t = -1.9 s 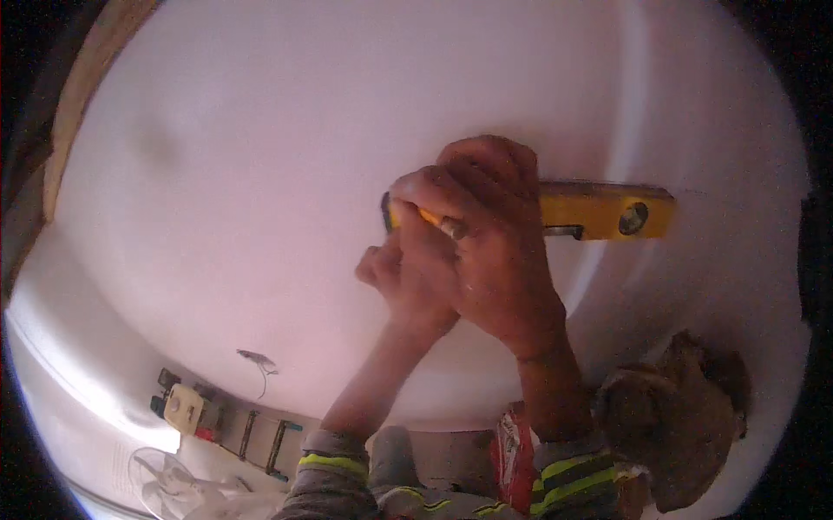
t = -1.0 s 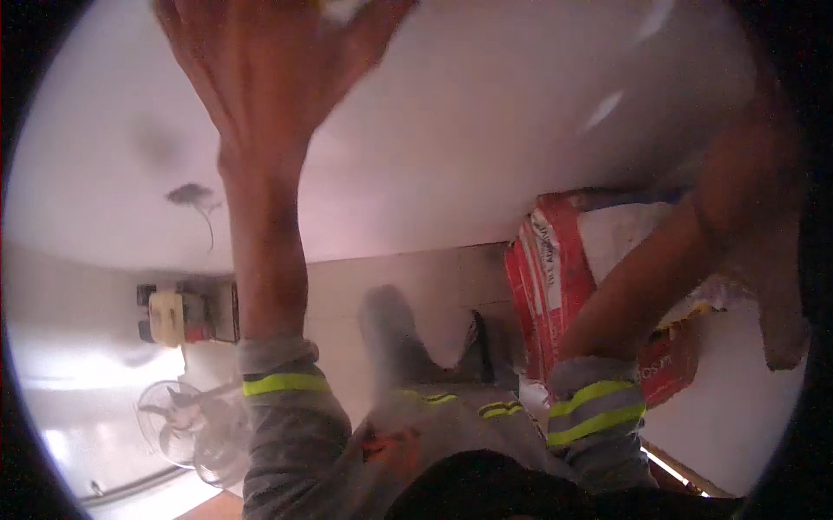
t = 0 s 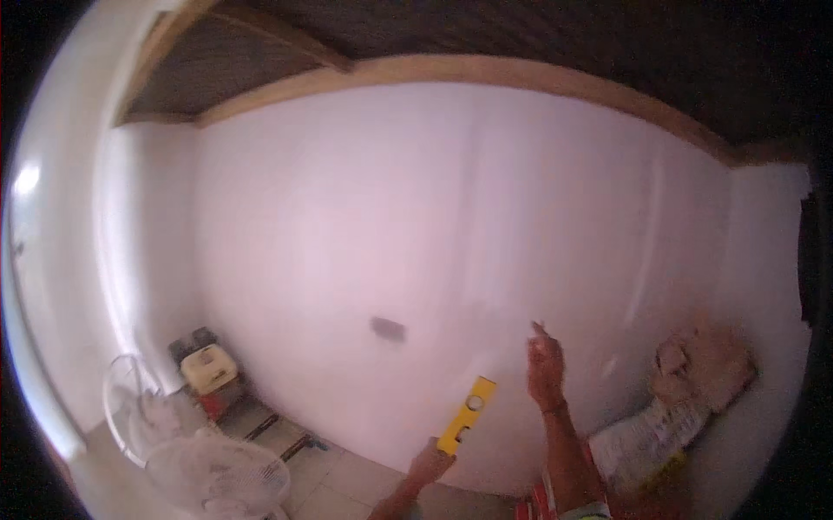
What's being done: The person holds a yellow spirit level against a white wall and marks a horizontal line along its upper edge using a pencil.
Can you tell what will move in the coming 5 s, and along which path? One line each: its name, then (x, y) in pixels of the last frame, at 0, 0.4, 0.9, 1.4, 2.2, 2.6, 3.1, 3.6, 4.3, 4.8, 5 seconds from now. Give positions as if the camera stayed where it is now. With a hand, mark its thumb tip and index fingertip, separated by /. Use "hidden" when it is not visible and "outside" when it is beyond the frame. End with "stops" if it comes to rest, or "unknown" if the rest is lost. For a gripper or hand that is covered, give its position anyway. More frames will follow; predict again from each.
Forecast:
yellow spirit level: (466, 417) (473, 413) (446, 417) (475, 430) (494, 487) (451, 488) (451, 505) (457, 502) (525, 426) (538, 226) (537, 227)
orange pencil: (539, 334) (559, 311) hidden hidden hidden hidden hidden hidden hidden hidden hidden
left hand: (454, 456)/(442, 446) (465, 450)/(451, 435) (439, 458)/(423, 444) (455, 465)/(450, 443) (464, 490)/(462, 481) (439, 506)/(438, 495) (433, 517)/(431, 501) (436, 514)/(434, 499) (489, 438)/(492, 416) (501, 229)/(503, 207) (497, 234)/(497, 216)
right hand: (534, 344)/(533, 331) (554, 308)/(552, 296) (517, 438)/(510, 426) (529, 450)/(534, 437) (448, 442)/(457, 429) (419, 470)/(429, 457) (404, 491)/(416, 479) (425, 492)/(437, 480) (557, 423)/(577, 409) (592, 262)/(611, 248) (587, 255)/(605, 243)

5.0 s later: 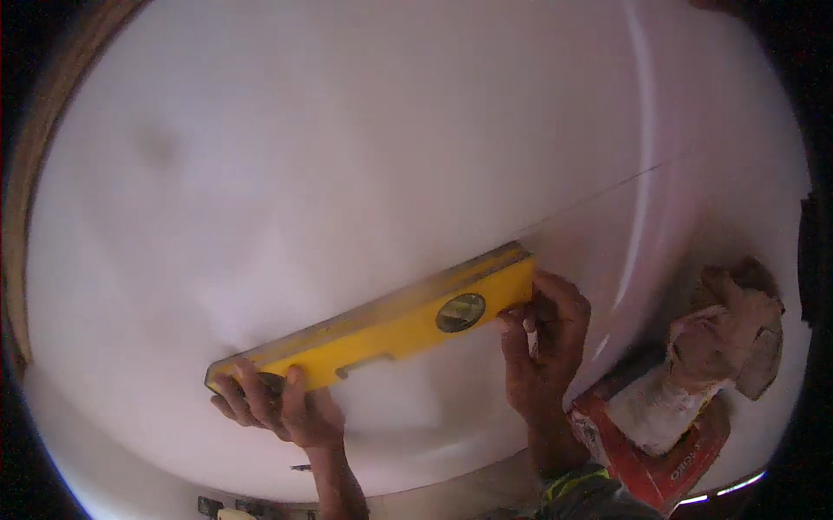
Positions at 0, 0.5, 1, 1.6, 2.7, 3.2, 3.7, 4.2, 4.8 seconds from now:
yellow spirit level: (374, 330) (349, 317) (344, 311) (346, 306) (346, 326) (351, 320) (346, 317) stops
left hand: (312, 372)/(285, 365) (274, 360)/(252, 359) (274, 357)/(254, 353) (289, 358)/(260, 354) (262, 345)/(238, 342) stops
right hand: (508, 311)/(540, 266) (492, 292)/(516, 241) (497, 289)/(514, 236) (519, 274)/(543, 223) (507, 257)/(535, 201) (510, 265)/(544, 205) (504, 260)/(526, 210) (500, 261)/(521, 208) (503, 265)/(526, 213)

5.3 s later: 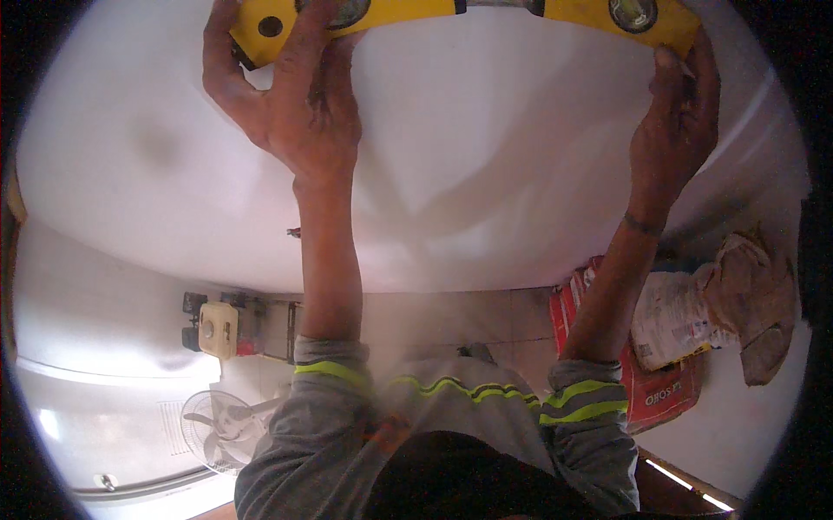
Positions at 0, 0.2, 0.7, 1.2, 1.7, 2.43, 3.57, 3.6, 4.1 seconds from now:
yellow spirit level: (497, 5) (494, 3) outside (504, 6) (453, 1) (449, 4) (439, 7) (448, 2) (431, 26)
left hand: (343, 32)/outside (354, 37)/outside (380, 52)/(386, 12) (432, 34)/(402, 25) (414, 81)/(420, 62) (414, 58)/(412, 39) (413, 56)/(406, 33) (411, 52)/(403, 29) (375, 64)/(328, 58)
right hand: (663, 53)/(687, 34) (657, 59)/(683, 39) (642, 68)/(671, 38) unknown

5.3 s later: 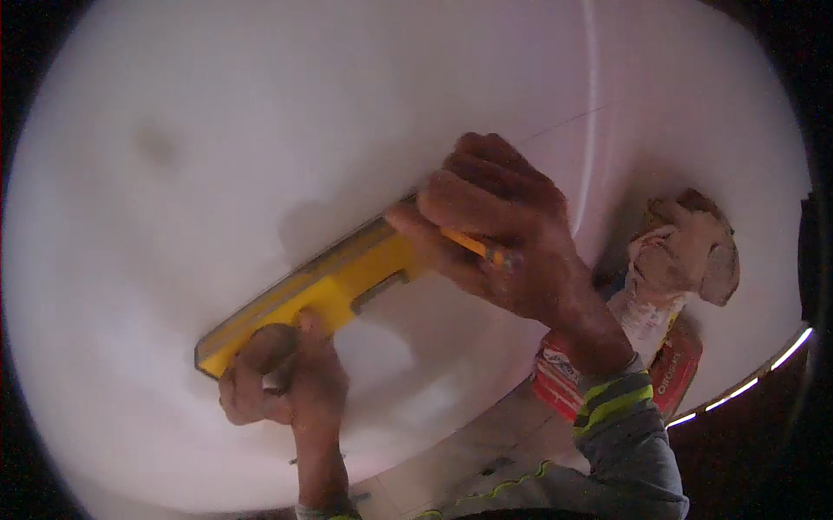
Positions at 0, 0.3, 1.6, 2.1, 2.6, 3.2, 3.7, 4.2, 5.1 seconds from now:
yellow spirit level: (364, 263) (370, 258) (218, 379) (216, 382) (213, 379) (210, 360) (208, 372) (208, 373) (208, 359)
orange pencil: (463, 240) (607, 157) (381, 346) (378, 349) (383, 347) (384, 341) (380, 347) stops
left hand: (310, 319)/(278, 326) (301, 319)/(270, 322) (201, 418)/(178, 405) (201, 423)/(173, 410) (202, 418)/(171, 409) (201, 400)/(174, 393) (196, 408)/(170, 401) (196, 410)/(173, 400) (198, 398)/(174, 393)
right hand: (430, 230)/(425, 195) (581, 143)/(574, 128) (340, 343)/(335, 339) (341, 343)/(331, 337) (347, 334)/(336, 324) (346, 317)/(339, 305) (347, 324)/(340, 313) (349, 327)/(341, 323) (343, 324)/(334, 309)

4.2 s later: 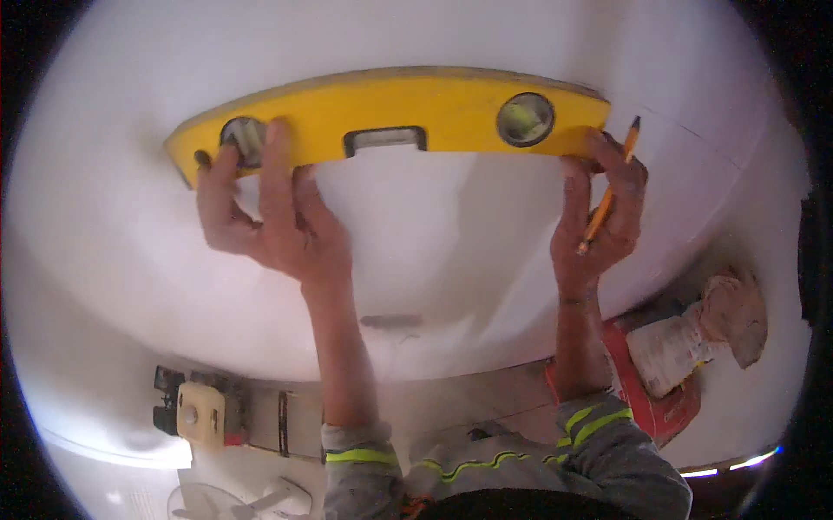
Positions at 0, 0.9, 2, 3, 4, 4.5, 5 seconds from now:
yellow spirit level: (385, 107) (387, 97) (400, 91) (402, 91) (377, 115) (385, 113) (388, 114)
orange pencil: (609, 190) (611, 186) (620, 187) (622, 188) (711, 174) (625, 171) (611, 179)
left hand: (299, 159)/(278, 125) (304, 153)/(288, 117) (365, 143)/(297, 113) (365, 143)/(292, 112) (336, 161)/(273, 136) (347, 159)/(276, 136) (333, 159)/(273, 141)
right hand: (575, 160)/(592, 145) (578, 152)/(594, 129) (587, 155)/(601, 136) (592, 154)/(604, 134) (742, 238)/(732, 157) (549, 166)/(605, 128) (542, 166)/(590, 142)

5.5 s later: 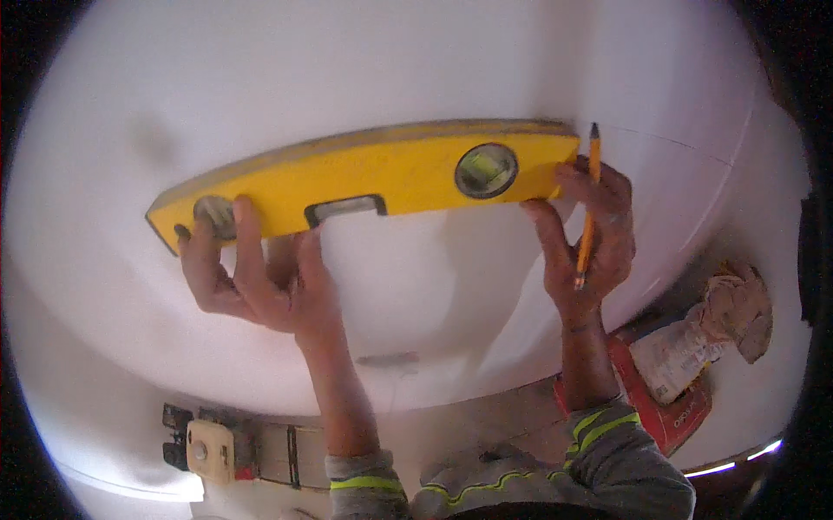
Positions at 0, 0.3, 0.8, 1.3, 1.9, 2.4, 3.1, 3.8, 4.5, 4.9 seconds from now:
yellow spirit level: (349, 169) (366, 152) (377, 143) (371, 141) (367, 143) (372, 141) (359, 163) (363, 181) stops
orange pencil: (590, 208) (609, 206) (607, 199) (605, 200) (606, 203) (609, 205) (626, 214) (177, 118) (135, 165) (166, 154)
left hand: (306, 219)/(246, 206) (335, 205)/(269, 184) (273, 201)/(249, 171) (291, 203)/(264, 171) (290, 202)/(261, 179) (289, 199)/(267, 175) (321, 217)/(266, 187) (352, 212)/(291, 189) (354, 210)/(296, 189) (352, 218)/(295, 199)
right hand: (529, 200)/(562, 170) (558, 185)/(585, 158) (557, 177)/(585, 152) (556, 177)/(584, 154) (557, 179)/(582, 158) (562, 180)/(587, 158) (599, 216)/(625, 160) (173, 168)/(167, 164) (133, 215)/(164, 184) (172, 211)/(199, 173)

